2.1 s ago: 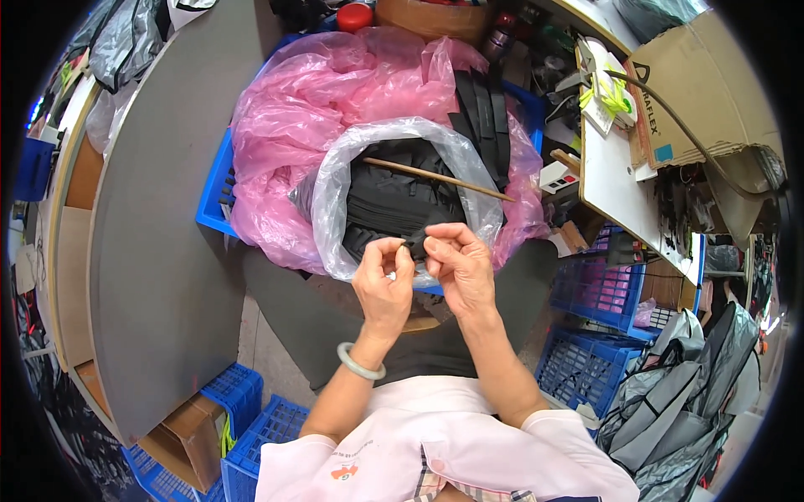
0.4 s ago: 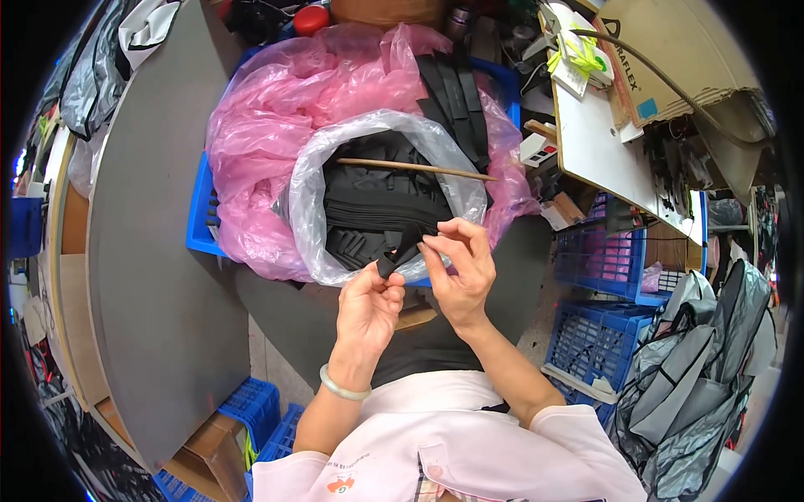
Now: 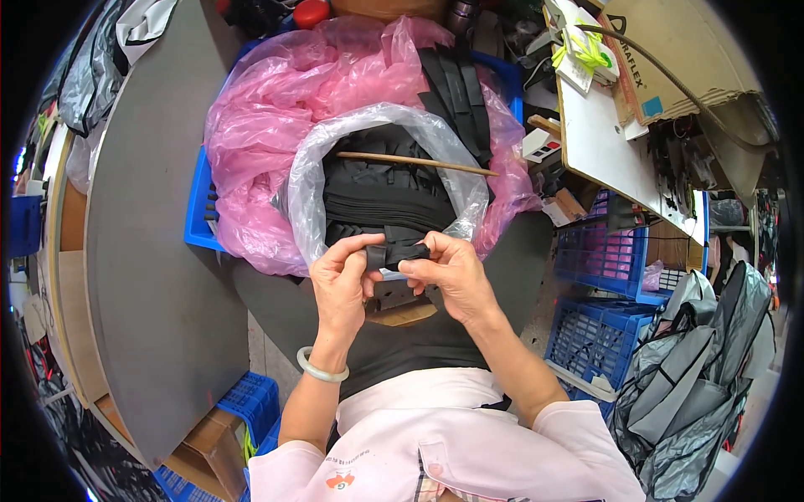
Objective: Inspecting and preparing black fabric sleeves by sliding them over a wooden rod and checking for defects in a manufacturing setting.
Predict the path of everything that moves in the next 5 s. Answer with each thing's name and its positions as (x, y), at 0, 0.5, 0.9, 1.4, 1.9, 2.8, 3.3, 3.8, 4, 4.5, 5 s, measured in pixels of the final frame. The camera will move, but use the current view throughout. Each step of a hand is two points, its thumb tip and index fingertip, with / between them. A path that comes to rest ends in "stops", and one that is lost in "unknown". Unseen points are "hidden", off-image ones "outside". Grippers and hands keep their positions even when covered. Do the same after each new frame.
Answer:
wooden rod: (418, 162) (418, 162) (418, 162) (418, 162) (418, 162) (418, 162) (418, 162) (384, 213) (379, 248) (326, 265) (319, 232)
short black fabric sleeve: (396, 251) (383, 249) (357, 251) (364, 257) (348, 250) (352, 262) (315, 230) (283, 216) (287, 216) (239, 194) (209, 192)
left hand: (361, 250)/(376, 236) (353, 225)/(379, 228) (383, 253)/(388, 285) (328, 204)/(341, 246) (337, 206)/(345, 243) (346, 221)/(344, 252) (304, 200)/(308, 224) (262, 192)/(278, 209) (260, 188)/(277, 208) (257, 180)/(268, 226) (233, 178)/(268, 217)
right hand: (409, 266)/(419, 265) (392, 264)/(382, 287) (375, 266)/(380, 317) (375, 261)/(378, 285) (354, 258)/(357, 278) (377, 288)/(358, 274) (352, 240)/(346, 230) (462, 238)/(459, 227) (458, 275)/(451, 260) (384, 314)/(378, 304) (382, 274)/(379, 265)

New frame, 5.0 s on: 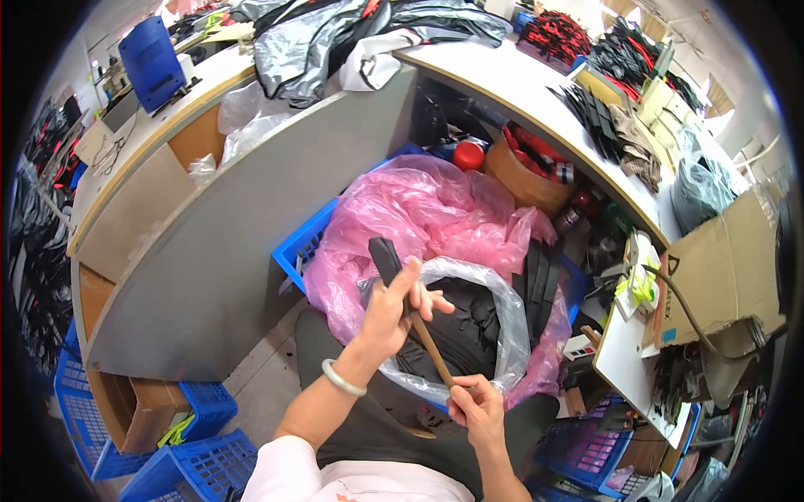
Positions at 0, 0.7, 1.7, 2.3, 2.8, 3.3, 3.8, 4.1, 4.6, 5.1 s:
wooden rod: (425, 336) (429, 353) (415, 344) (476, 331) stops
short black fabric sleeve: (387, 261) (407, 281) (381, 280) (452, 363) (407, 380) (402, 341) (427, 335) (430, 335) (432, 331) (477, 340)
long black strap: hidden hidden hidden hidden hidden hidden (568, 366) (564, 400) (577, 403) (562, 417)
long black strap: hidden hidden hidden hidden hidden hidden (504, 338) (478, 360) (486, 365) (485, 367)
left hand: (412, 267)/(418, 308) (392, 267)/(426, 298) (368, 270)/(394, 283) (458, 364)/(451, 372) (417, 371)/(423, 383) (409, 332)/(420, 335) (430, 327)/(438, 331) (434, 328)/(440, 331) (436, 334)/(440, 339) (483, 332)/(493, 340)
right hand: (452, 387)/(451, 380) (460, 406)/(458, 403) (458, 392)/(453, 388) (473, 340)/(468, 341) (433, 326)/(435, 326) (441, 324)/(448, 324) (622, 363)/(624, 364) (631, 403)/(632, 410) (660, 414)/(653, 423) (584, 389)/(588, 389)

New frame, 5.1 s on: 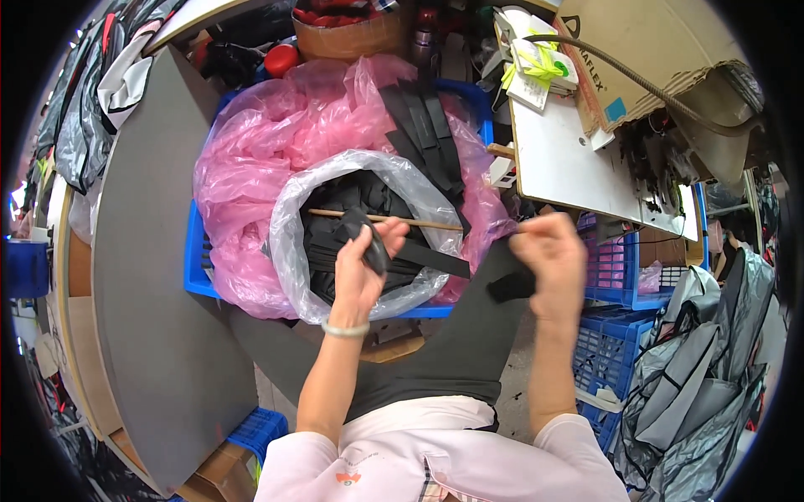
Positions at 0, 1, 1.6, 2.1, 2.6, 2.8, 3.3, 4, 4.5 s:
short black fabric sleeve: (366, 241) (324, 293) (310, 296) (299, 298) (279, 303) (282, 300) (302, 303) (317, 318) (331, 328)
long black strap: (510, 287) (374, 306) (370, 307) (360, 312) (345, 318) hidden hidden hidden hidden
left hand: (366, 228)/(385, 228) (334, 279)/(329, 277) (330, 281)/(323, 273) (305, 277)/(308, 284) (290, 280)/(299, 284) (291, 278)/(301, 286) (301, 272)/(312, 279) (355, 309)/(349, 332) (362, 318)/(357, 341)
right hand: (521, 238)/(529, 234) (390, 314)/(400, 309) (368, 316)/(373, 312) (367, 326)/(367, 317) (352, 334)/(342, 320) (344, 335)/(332, 317) (354, 332)/(337, 311) (371, 349)/(363, 331) (374, 347)/(368, 343)

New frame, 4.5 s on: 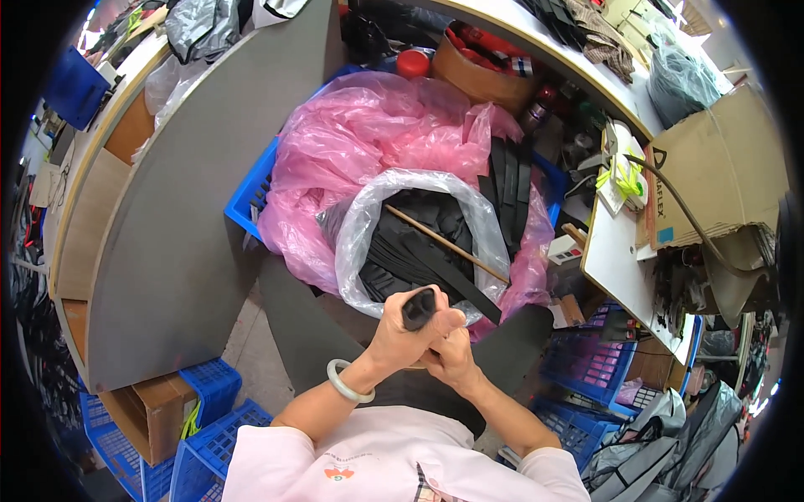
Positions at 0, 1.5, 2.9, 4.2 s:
short black fabric sleeve: (418, 309) (421, 336) (460, 308) hidden
long black strap: hidden (457, 336) (468, 271) hidden
left hand: (453, 311)/(436, 329) (431, 340)/(418, 327) (466, 333)/(471, 341) (415, 298)/(402, 301)
right hand: (416, 346)/(418, 339) (453, 366)/(462, 314) (460, 291)/(462, 288) (442, 291)/(447, 284)

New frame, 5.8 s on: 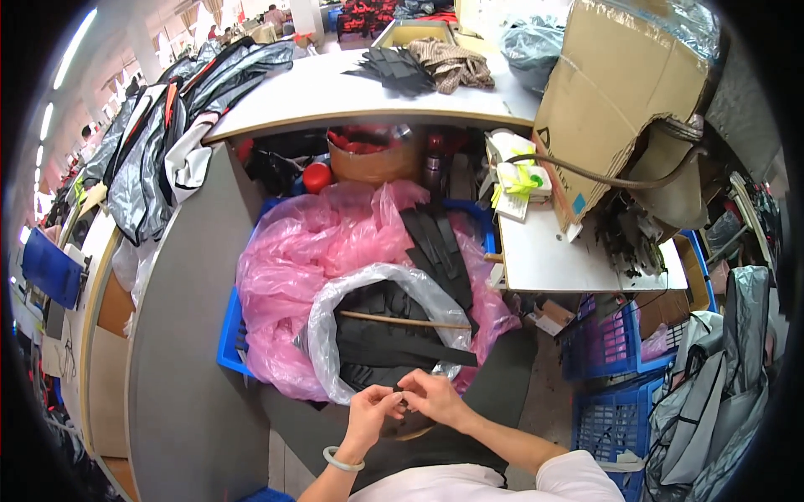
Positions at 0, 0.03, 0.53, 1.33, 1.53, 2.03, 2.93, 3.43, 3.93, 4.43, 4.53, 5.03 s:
short black fabric sleeve: (398, 393) (398, 390) (399, 372) (396, 365) (396, 369) (396, 380) (385, 356) (387, 357) (394, 373) (394, 377) (394, 375) (399, 385)
left hand: (398, 394)/(398, 396) (398, 393)/(398, 396) (397, 379)/(391, 379) (393, 375)/(387, 376) (393, 373)/(389, 372) (390, 384)/(390, 374) (385, 367)/(391, 364) (384, 365)/(387, 375) (393, 373)/(393, 387) (385, 370)/(386, 389) (385, 371)/(387, 389) (393, 387)/(395, 384)
right hand: (406, 392)/(406, 386) (407, 390)/(408, 383) (406, 375)/(401, 365) (400, 368)/(403, 362) (405, 370)/(404, 364) (400, 379)/(400, 379) (404, 365)/(405, 350) (402, 369)/(402, 357) (406, 383)/(402, 365) (405, 385)/(398, 368) (407, 384)/(398, 366) (406, 384)/(403, 372)

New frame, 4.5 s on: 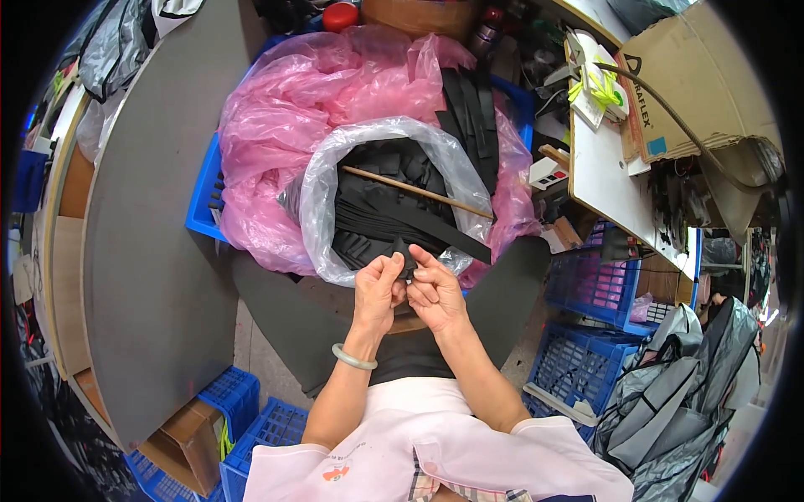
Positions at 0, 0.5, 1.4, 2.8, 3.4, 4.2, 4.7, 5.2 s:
short black fabric sleeve: (404, 261) (407, 274) (412, 250) (407, 266) (406, 255) (394, 256) (394, 259) (389, 277)
left hand: (396, 254)/(393, 276) (401, 276)/(402, 271) (402, 270)/(398, 264) (376, 273)/(391, 258) (377, 269)/(391, 254) (362, 254)/(381, 247) (364, 247)/(382, 239) (382, 239)/(389, 259)
right hand: (419, 274)/(410, 250) (418, 274)/(414, 258) (431, 275)/(435, 266) (439, 259)/(433, 256) (434, 263)/(438, 250) (418, 272)/(409, 269) (409, 271)/(399, 280) (386, 292)/(375, 305)

